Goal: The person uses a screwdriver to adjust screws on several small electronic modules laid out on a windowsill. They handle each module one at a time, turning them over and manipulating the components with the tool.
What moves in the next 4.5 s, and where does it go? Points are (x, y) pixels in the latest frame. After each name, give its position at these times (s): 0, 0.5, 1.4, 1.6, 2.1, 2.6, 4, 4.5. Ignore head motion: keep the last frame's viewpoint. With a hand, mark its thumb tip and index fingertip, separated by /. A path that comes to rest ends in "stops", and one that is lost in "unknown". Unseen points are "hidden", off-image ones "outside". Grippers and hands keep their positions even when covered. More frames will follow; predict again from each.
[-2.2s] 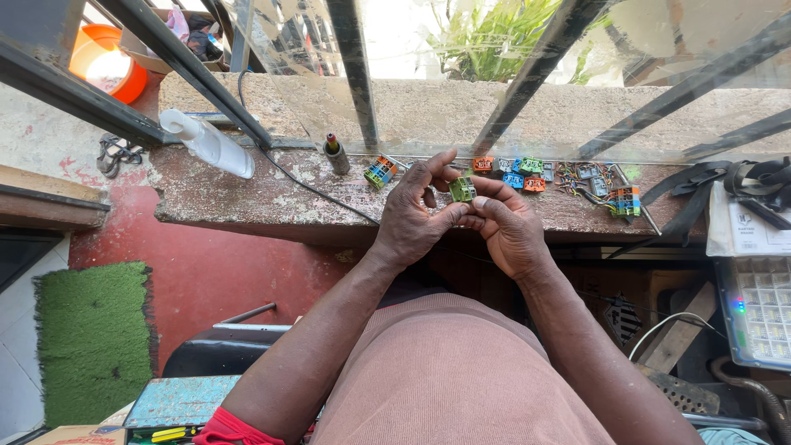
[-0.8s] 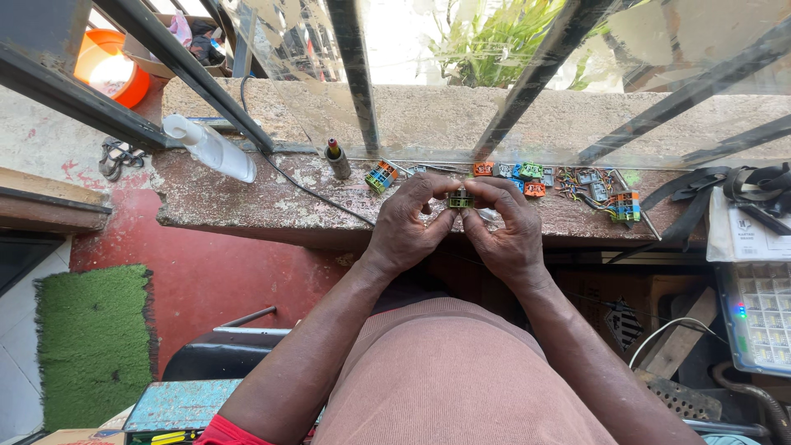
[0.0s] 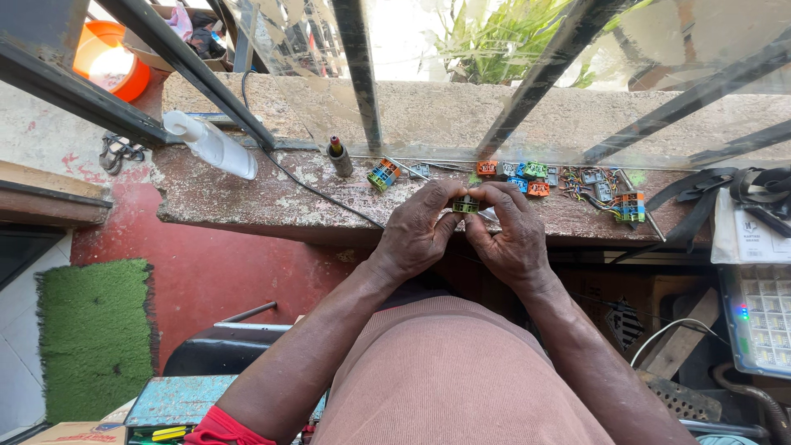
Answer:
green and gray terminal block: (466, 204) (457, 203) (451, 203) (451, 205) (454, 203) (457, 199) (446, 205) (446, 206)
left hand: (462, 217)/(463, 189) (448, 217)/(452, 181) (442, 218)/(441, 185) (442, 219)/(442, 184) (446, 217)/(454, 184) (449, 208)/(459, 178) (434, 209)/(447, 187) (435, 212)/(446, 190)
right hand: (470, 217)/(474, 191) (458, 219)/(469, 196) (458, 225)/(471, 193) (452, 220)/(458, 192) (452, 221)/(460, 195) (453, 218)/(464, 197) (451, 222)/(454, 197) (449, 222)/(457, 200)

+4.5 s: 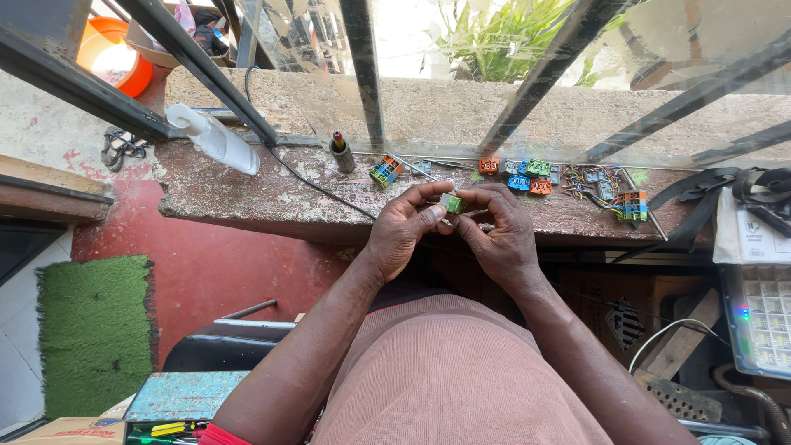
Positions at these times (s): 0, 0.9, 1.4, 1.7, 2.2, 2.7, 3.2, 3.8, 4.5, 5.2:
left hand: (439, 209)/(449, 187) (441, 207)/(450, 194) (436, 198)/(451, 192) (449, 209)/(451, 192) (448, 219)/(447, 190) (445, 228)/(445, 205) (445, 223)/(446, 180) (453, 217)/(462, 181) (453, 221)/(455, 191) (451, 221)/(449, 197)

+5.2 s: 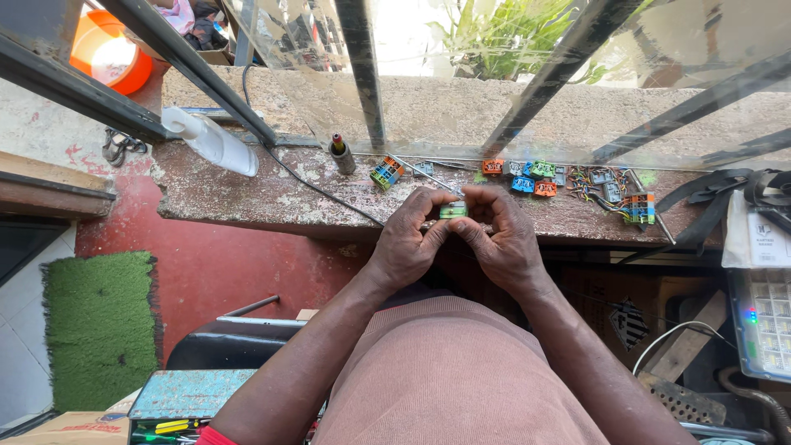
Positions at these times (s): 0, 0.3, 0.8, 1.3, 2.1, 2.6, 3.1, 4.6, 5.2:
green and gray terminal block: (452, 210) (451, 204) (453, 198) (469, 194) (466, 196) (464, 198) (458, 195) (464, 200) (465, 200)
gray terminal block: (514, 168) (514, 168) (514, 168) (513, 168) (499, 184) (492, 181) (474, 202) (492, 203) (481, 204)
left hand: (454, 222)/(453, 198) (446, 216)/(455, 188) (450, 206)/(458, 187) (457, 196)/(469, 177) (453, 196)/(465, 180) (452, 194)/(463, 183) (446, 189)/(460, 186) (454, 194)/(462, 189) (455, 193)/(464, 187)
right hand: (455, 226)/(464, 195) (453, 222)/(460, 194) (464, 220)/(471, 193) (505, 183)/(522, 164) (504, 189)/(504, 171) (492, 194)/(501, 174) (482, 209)/(472, 191) (516, 186)/(481, 193) (499, 194)/(478, 190)

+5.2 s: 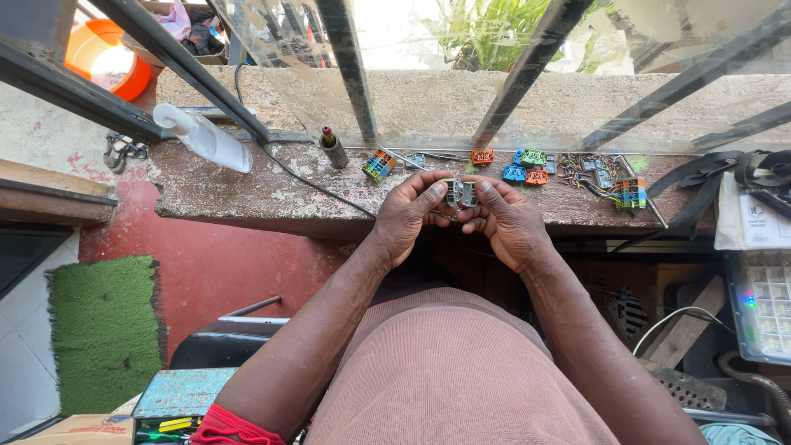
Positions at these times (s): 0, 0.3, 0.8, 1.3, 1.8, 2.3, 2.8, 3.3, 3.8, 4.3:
green and gray terminal block: (452, 192) (454, 192) (459, 195) (457, 195) (457, 196) (457, 197) (456, 201) (460, 181) (467, 192) (468, 194)
gray terminal block: (467, 194) (469, 192) (469, 194) (467, 195) (465, 195) (464, 197) (462, 206) (455, 179) (461, 191) (462, 193)
left hand: (442, 185)/(451, 179) (447, 187)/(453, 181) (448, 189)/(452, 187) (449, 191)/(451, 188) (448, 190)/(449, 189) (450, 193)/(451, 187) (458, 201)/(463, 187) (457, 188)/(452, 173) (464, 207)/(469, 182) (463, 206)/(471, 178)
right hand: (486, 184)/(465, 182) (487, 182)/(466, 181) (486, 180)/(463, 187) (482, 182)/(467, 189) (478, 185)/(468, 185) (477, 187)/(473, 186) (475, 186)/(467, 190) (465, 200)/(469, 169) (466, 205)/(473, 182) (470, 208)/(475, 182)

